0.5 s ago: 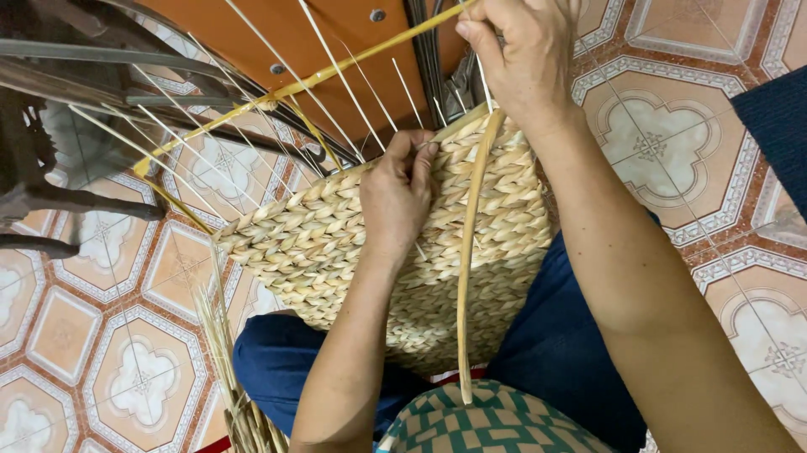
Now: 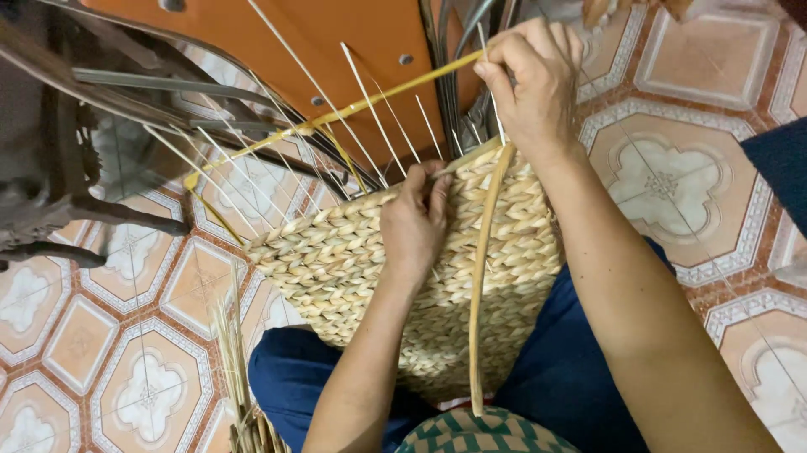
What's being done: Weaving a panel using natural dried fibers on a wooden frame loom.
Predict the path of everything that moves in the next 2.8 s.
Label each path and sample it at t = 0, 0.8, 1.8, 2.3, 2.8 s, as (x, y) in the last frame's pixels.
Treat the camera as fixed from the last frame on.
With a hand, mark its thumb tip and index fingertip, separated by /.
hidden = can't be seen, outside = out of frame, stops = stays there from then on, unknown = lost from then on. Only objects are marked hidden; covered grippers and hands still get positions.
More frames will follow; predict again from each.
woven fiber panel on yellow frame: (426, 262) (429, 258) (436, 255) (435, 253) (452, 239)
left hand: (446, 174)/(443, 167) (429, 180)/(428, 161) (329, 287)/(294, 276) (326, 283)/(306, 273) (325, 287)/(303, 275)
right hand: (481, 59)/(495, 65) (527, 107)/(523, 112) (550, 104)/(533, 104) (547, 98)/(532, 100) (553, 160)/(547, 166)

